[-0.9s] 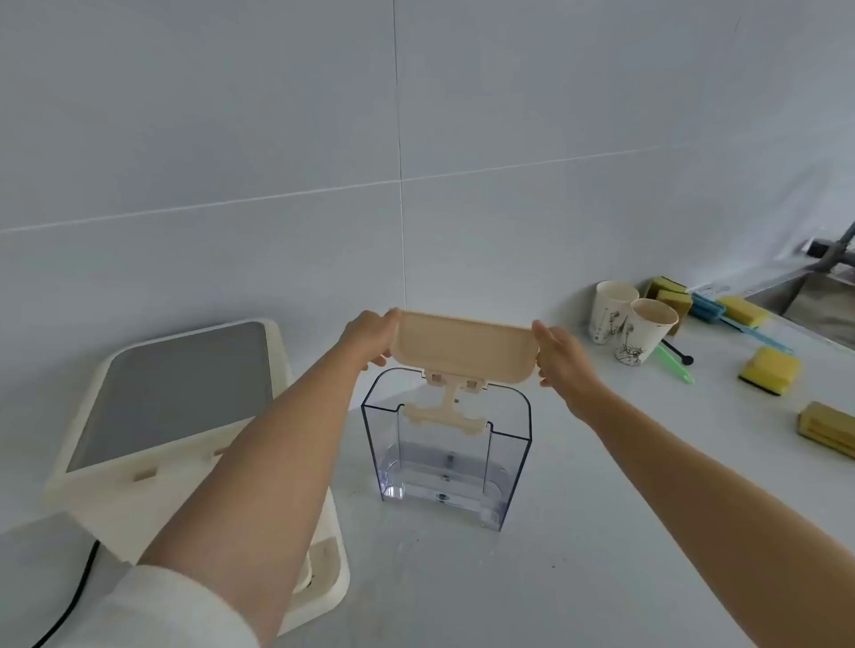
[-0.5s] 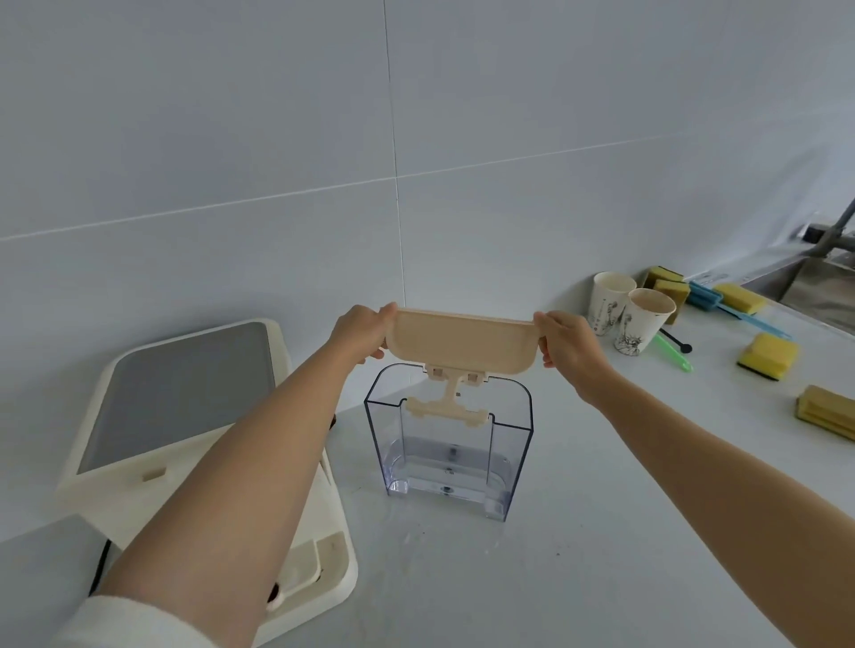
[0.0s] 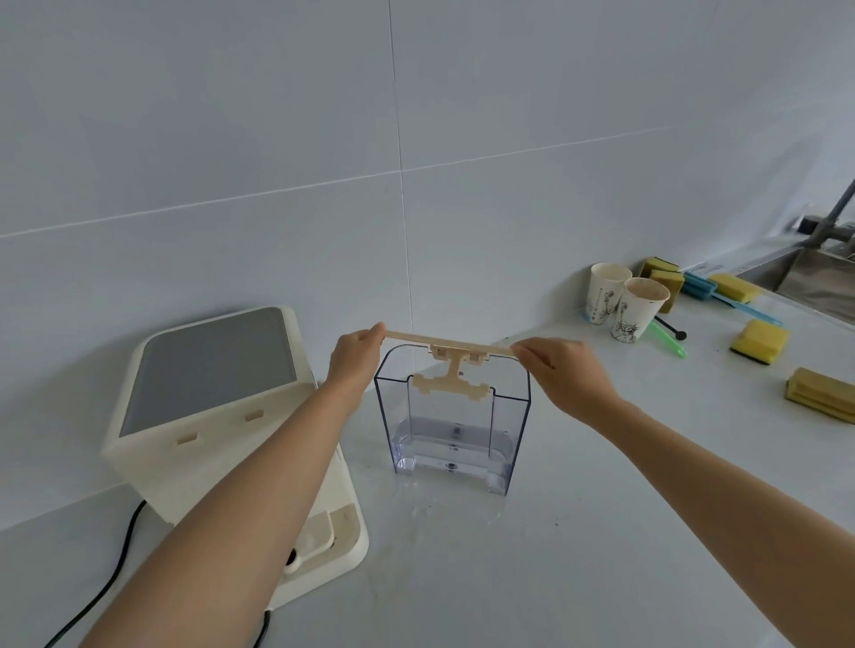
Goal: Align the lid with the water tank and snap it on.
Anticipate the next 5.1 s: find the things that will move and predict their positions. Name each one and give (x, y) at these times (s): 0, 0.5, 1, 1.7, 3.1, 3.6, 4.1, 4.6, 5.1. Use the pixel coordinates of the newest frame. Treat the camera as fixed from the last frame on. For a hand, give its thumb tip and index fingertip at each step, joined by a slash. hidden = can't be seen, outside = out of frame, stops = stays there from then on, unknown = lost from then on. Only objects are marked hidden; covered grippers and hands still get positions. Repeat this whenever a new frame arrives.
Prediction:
cream plastic tank lid: (452, 347) (455, 370) (454, 371) (450, 381) (438, 386) (443, 392) (450, 395) (452, 399) (454, 401)
clear plastic water tank: (452, 424) (452, 424) (454, 434) (451, 444) (434, 472) (436, 477) (451, 463) stops
left hand: (382, 326)/(382, 344) (374, 377)/(382, 383) (417, 375)/(377, 401) (415, 367)/(378, 378) (462, 390)/(418, 381) (470, 438)/(416, 392) (443, 444)/(425, 384) (414, 438)/(405, 368) (419, 442)/(392, 364)
right hand: (518, 344)/(527, 362) (510, 389)/(503, 375) (494, 346)/(507, 328) (473, 382)/(498, 403) (429, 341)/(438, 324) (421, 343)/(415, 345) (456, 350)/(465, 352) (479, 372)/(499, 374) (489, 380)/(499, 368)

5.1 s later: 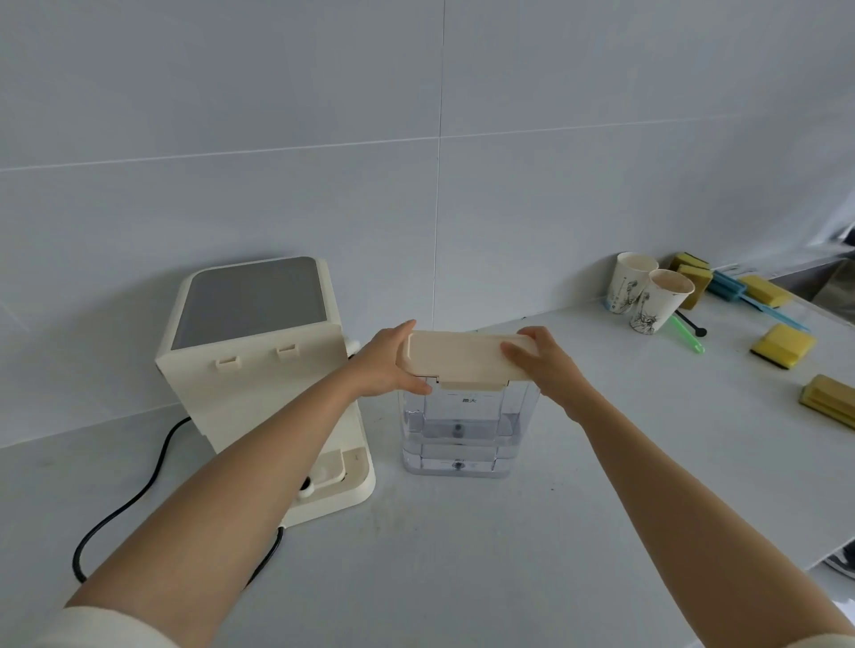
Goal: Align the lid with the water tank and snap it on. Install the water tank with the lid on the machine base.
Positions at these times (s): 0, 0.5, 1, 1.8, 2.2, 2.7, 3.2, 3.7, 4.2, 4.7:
cream plastic tank lid: (468, 358) (471, 357) (471, 356) (403, 311) (297, 316) (257, 331) (268, 352) (271, 361) (270, 361) (260, 362)
clear plastic water tank: (462, 421) (463, 419) (463, 419) (401, 394) (303, 404) (266, 415) (272, 431) (276, 438) stops
left hand: (432, 390)/(413, 320) (436, 416)/(411, 360) (434, 418)/(414, 369) (362, 400)/(345, 349) (254, 418)/(239, 359) (213, 436)/(209, 387) (227, 447)/(212, 397) (231, 454)/(216, 404) (231, 456)/(219, 408) (231, 429)/(198, 391)
right hand: (503, 342)/(514, 334) (497, 415)/(517, 358) (494, 430)/(514, 375) (447, 403)/(457, 353) (353, 406)/(349, 348) (312, 416)/(311, 355) (313, 435)/(320, 371) (318, 439)/(323, 373) (319, 442)/(325, 379) (306, 429)/(330, 357)

